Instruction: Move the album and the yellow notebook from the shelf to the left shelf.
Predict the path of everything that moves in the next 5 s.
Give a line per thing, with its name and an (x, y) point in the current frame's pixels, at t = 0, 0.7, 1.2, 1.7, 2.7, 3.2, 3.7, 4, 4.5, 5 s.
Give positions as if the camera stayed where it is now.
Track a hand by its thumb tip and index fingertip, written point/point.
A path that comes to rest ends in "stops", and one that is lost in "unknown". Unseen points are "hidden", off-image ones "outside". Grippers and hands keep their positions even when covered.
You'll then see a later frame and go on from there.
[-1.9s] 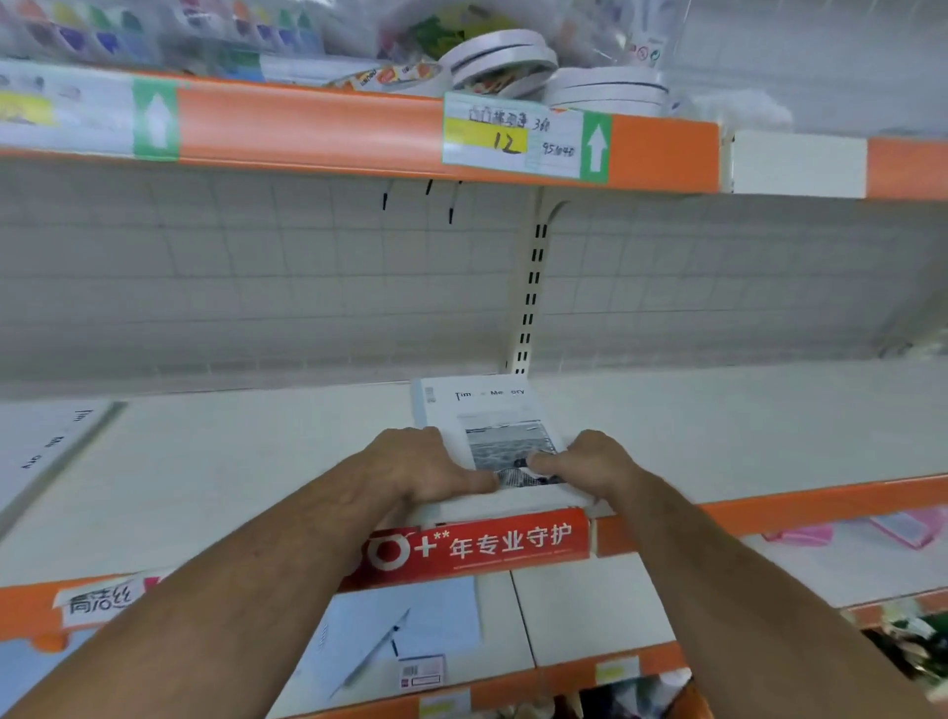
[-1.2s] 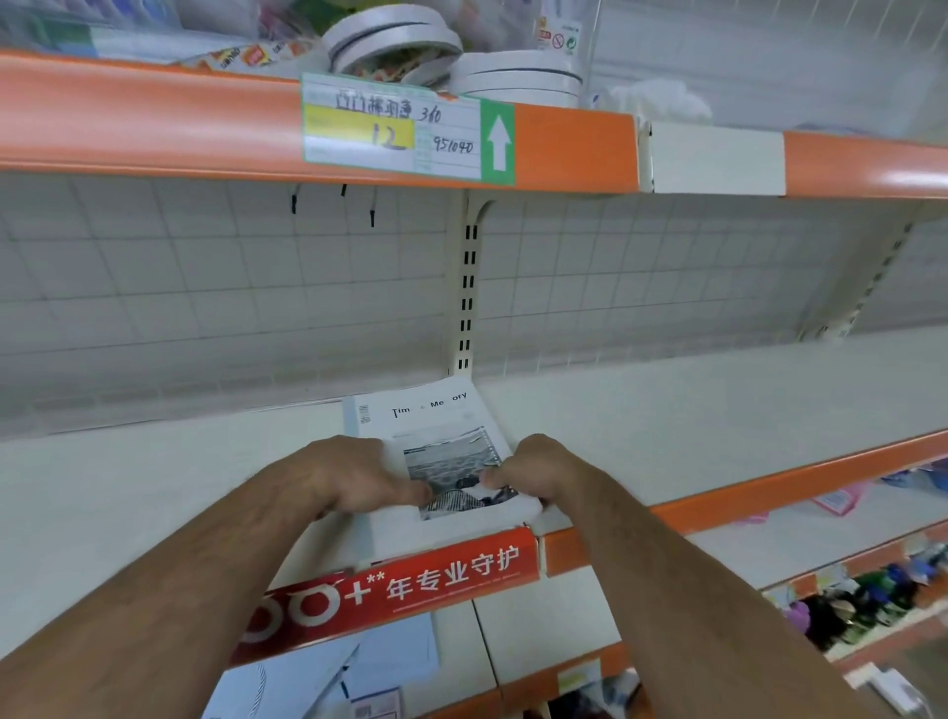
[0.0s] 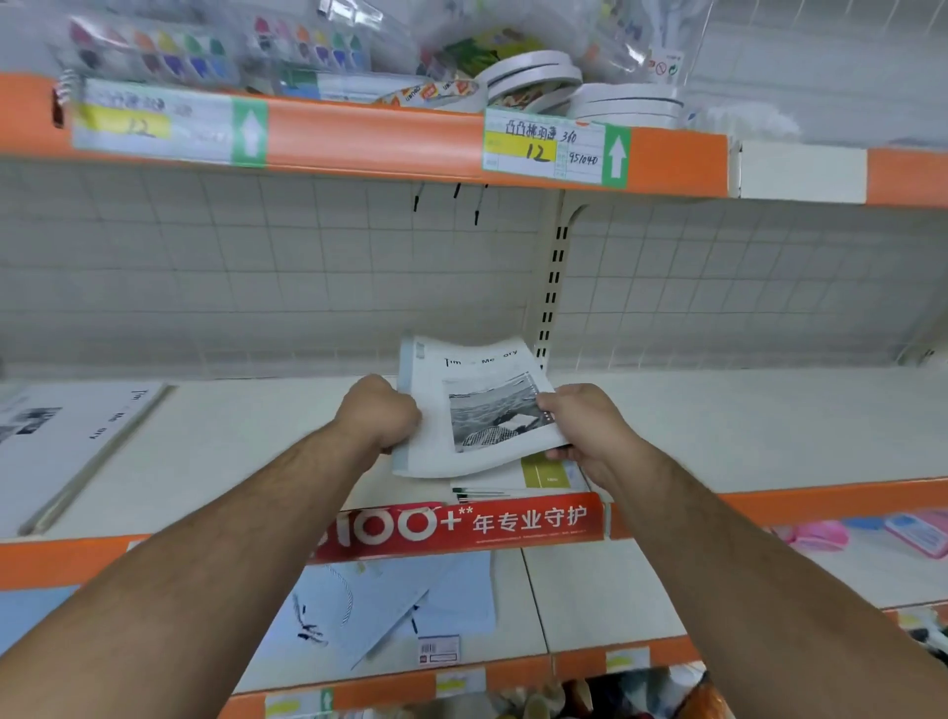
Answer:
white album with black-and-white cover photo: (477, 408) (297, 426) (138, 433) (77, 450) (84, 455) (55, 440) stops
white notebook with yellow stripe: (515, 474) (515, 474) (515, 474) (515, 474) (515, 474) (515, 474) (515, 474) (515, 474) (503, 439) (539, 427)
left hand: (404, 414)/(404, 416) (170, 450)/(157, 452) outside outside outside (56, 448)/(88, 404) (271, 447)/(289, 402) (400, 443)/(400, 404) (465, 440)/(447, 436) (465, 439)/(450, 446)
right hand: (537, 401)/(538, 408) (324, 442)/(326, 452) (77, 456)/(81, 461) (7, 473)/(18, 478) (11, 488)/(32, 493) (72, 472)/(143, 432) (281, 463)/(327, 429) (402, 460)/(428, 428) (530, 444)/(565, 443) (567, 438)/(576, 444)

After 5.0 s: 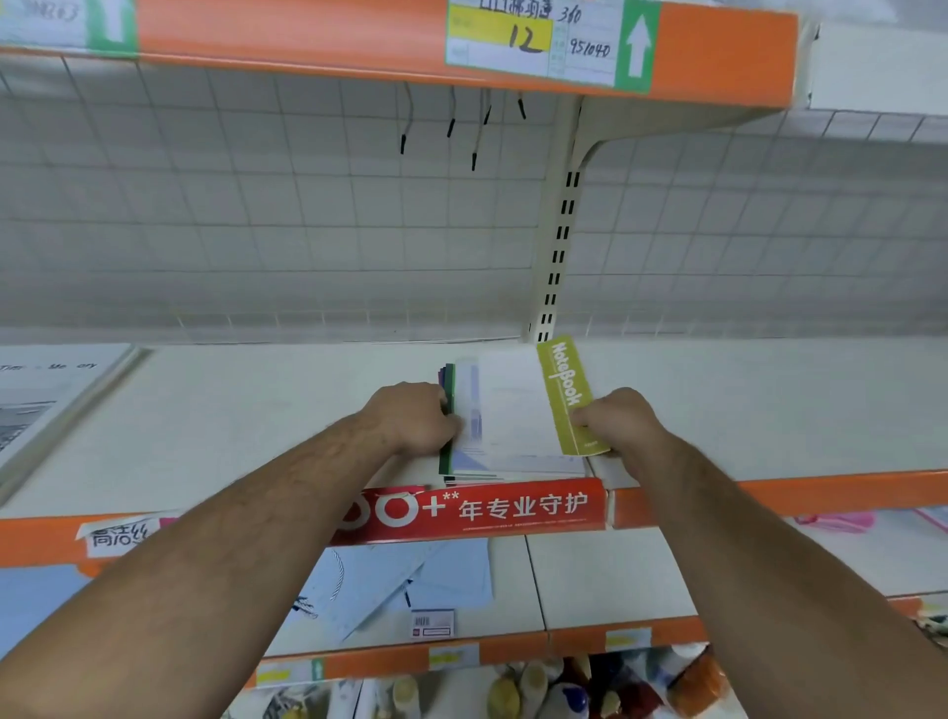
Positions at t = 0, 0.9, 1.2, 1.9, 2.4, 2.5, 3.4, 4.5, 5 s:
white notebook with yellow stripe: (541, 402) (535, 401) (501, 409) (528, 401) (542, 387) (555, 349) (184, 438) outside outside
pale blue 'fine day' notebook: (471, 420) (471, 420) (469, 416) (465, 408) (458, 409) (452, 386) outside hidden outside
left hand: (456, 415)/(440, 422) (457, 430)/(455, 400) (452, 415)/(435, 421) (449, 414)/(423, 413) (402, 409)/(413, 409) (394, 406)/(401, 399) outside unknown
right hand: (571, 416)/(581, 421) (565, 423)/(573, 424) (538, 431)/(541, 435) (571, 416)/(572, 415) (589, 410)/(586, 408) (595, 395)/(586, 389) (228, 467)/(217, 467) outside outside

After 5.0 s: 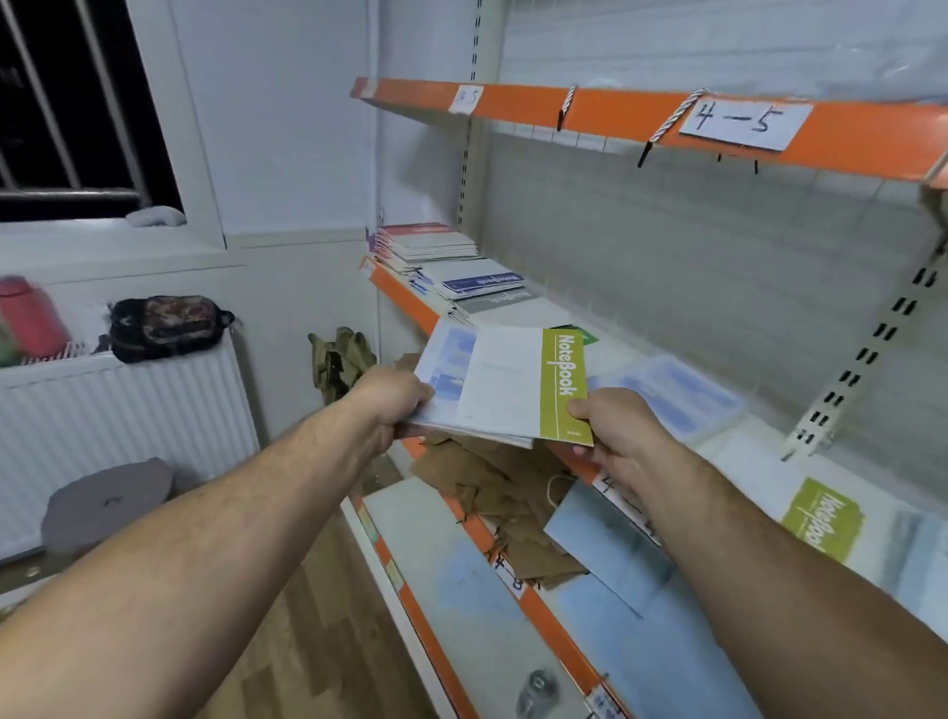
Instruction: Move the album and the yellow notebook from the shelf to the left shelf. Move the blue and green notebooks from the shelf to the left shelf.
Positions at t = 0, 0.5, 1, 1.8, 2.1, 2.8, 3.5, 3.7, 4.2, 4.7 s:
white notebook with yellow stripe: (523, 383) (621, 369) (715, 411) (733, 415) (732, 423) (802, 500) (766, 510) (761, 501) stops
pale blue 'fine day' notebook: (449, 378) (565, 354) (656, 388) (662, 393) stops
left hand: (425, 395)/(426, 395) (535, 354)/(531, 351) (619, 368)/(619, 367) (610, 371)/(598, 367) (601, 373)/(592, 371) (713, 399)/(713, 375) (722, 417)/(725, 381) (740, 435)/(750, 399) (823, 605)/(881, 549) outside
right hand: (571, 409)/(563, 407) (646, 393)/(641, 389) (743, 440)/(741, 433) (764, 446)/(765, 441) (762, 453)/(766, 449) (848, 540)/(843, 541) (809, 548)/(824, 559) (816, 535)/(833, 561) (838, 663)/outside outside

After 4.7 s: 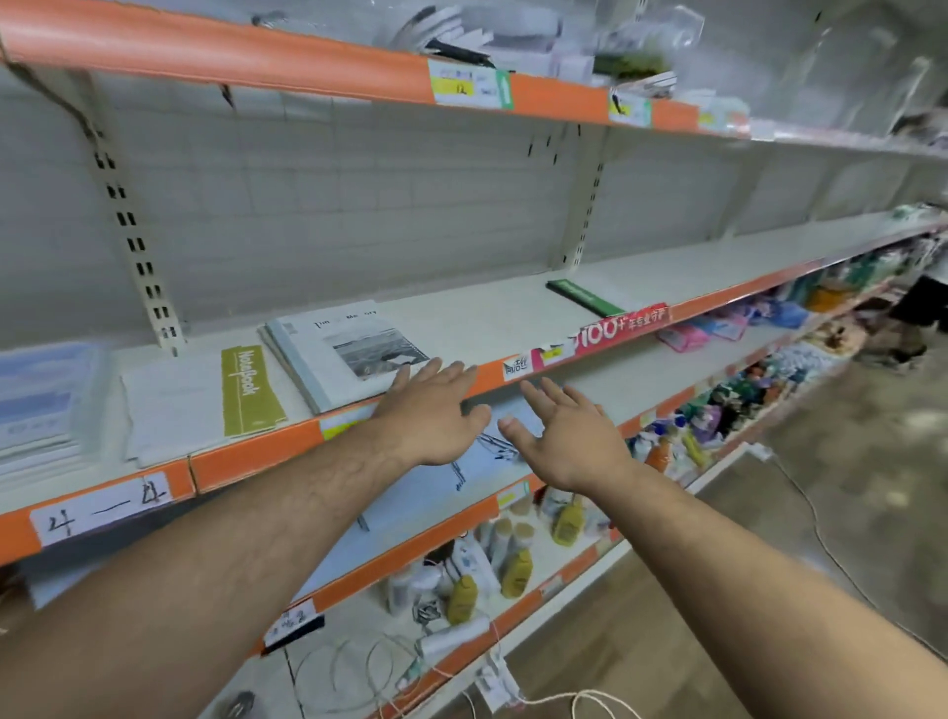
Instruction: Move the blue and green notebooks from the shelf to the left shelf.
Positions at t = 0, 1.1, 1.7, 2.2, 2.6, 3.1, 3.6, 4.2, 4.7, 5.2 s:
white notebook with green stripe: (600, 293) (600, 293) (600, 293) (605, 294) (608, 288) (617, 282) (614, 278) (598, 280) (569, 279) (540, 287)
white notebook with gray stripe: hidden hidden hidden (597, 302) (597, 302) (609, 291) (603, 291) (584, 286) (536, 283) (516, 302)
left hand: (487, 401)/(474, 358) (609, 309)/(596, 291) (593, 297)/(577, 287) (603, 300)/(575, 299) (604, 301)/(578, 301) (597, 301)/(571, 297) (588, 291)/(582, 299) (568, 293)/(572, 297) (521, 300)/(528, 292) (511, 318)/(522, 310)
right hand: (502, 417)/(524, 376) (627, 314)/(634, 302) (618, 283)/(622, 284) (623, 294)/(633, 292) (624, 289)/(633, 289) (635, 285)/(635, 285) (630, 280)/(634, 279) (625, 279)/(624, 275) (599, 283)/(598, 281) (577, 290)/(575, 287)

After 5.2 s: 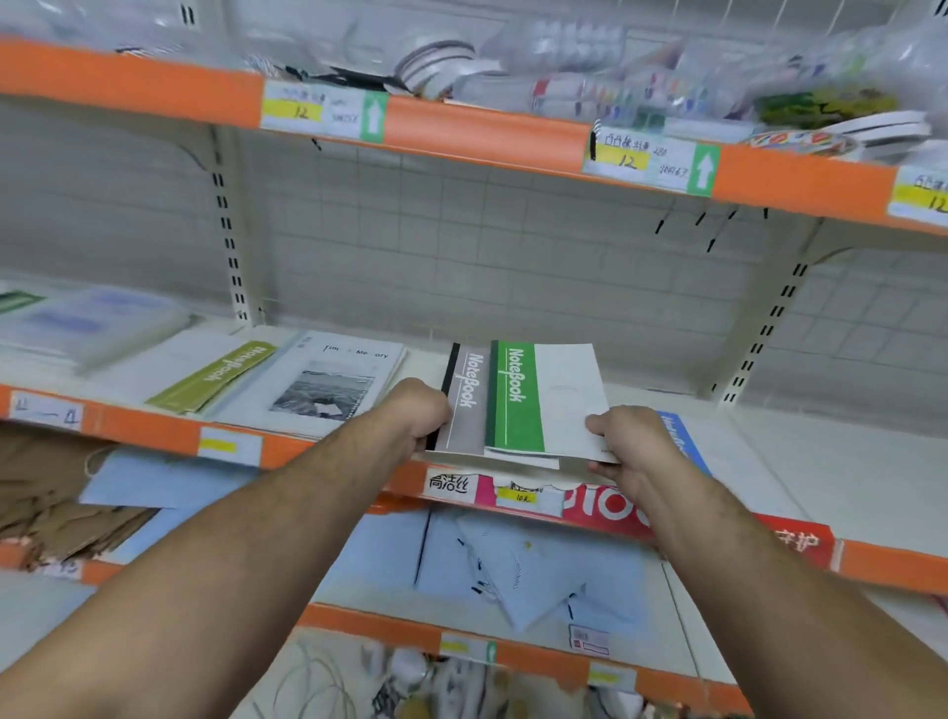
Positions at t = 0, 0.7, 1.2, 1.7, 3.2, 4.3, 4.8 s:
white notebook with green stripe: (548, 400) (369, 445) (125, 425) outside outside (17, 297) (21, 302)
white notebook with gray stripe: (477, 403) (261, 481) outside outside outside outside outside
left hand: (440, 419)/(449, 414) (211, 518)/(223, 513) outside outside outside outside outside
right hand: (588, 425)/(587, 420) (418, 473)/(417, 469) (149, 448)/(134, 445) outside outside outside outside

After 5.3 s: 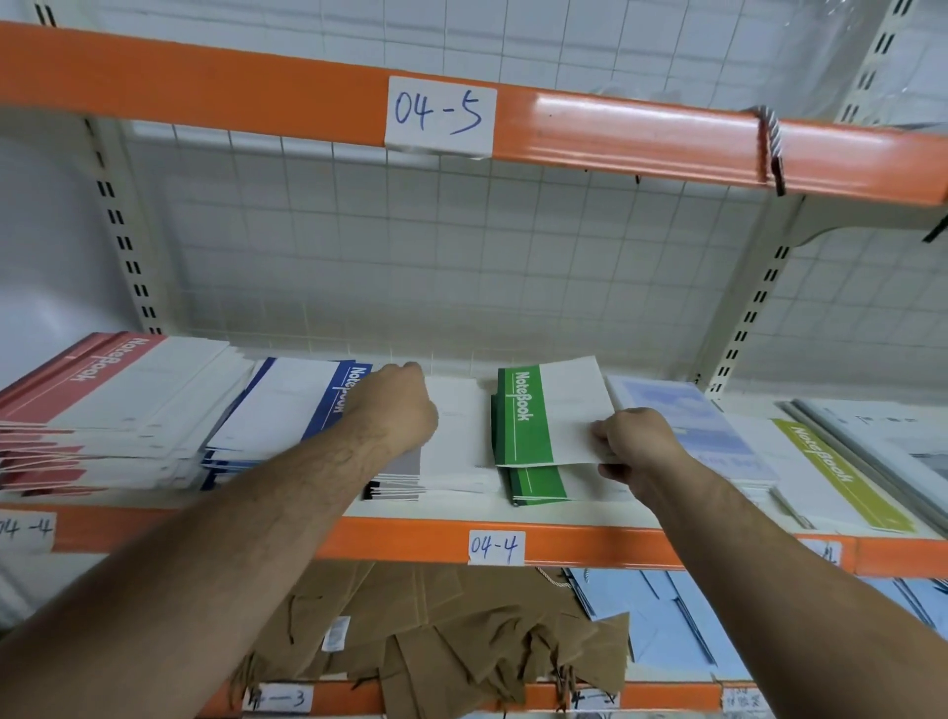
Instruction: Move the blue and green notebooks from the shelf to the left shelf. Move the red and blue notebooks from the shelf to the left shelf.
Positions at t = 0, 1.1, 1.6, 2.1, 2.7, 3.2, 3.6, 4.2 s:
white notebook with green stripe: (554, 412) (532, 429) (532, 429) (532, 429) (532, 429) hidden hidden hidden
left hand: (413, 403)/(407, 392) (497, 395)/(478, 378) (622, 440)/(607, 385) (841, 549)/(813, 468) outside outside outside outside
right hand: (601, 434)/(598, 431) (592, 444)/(597, 425) (659, 465)/(706, 431) (896, 590)/outside outside outside outside outside

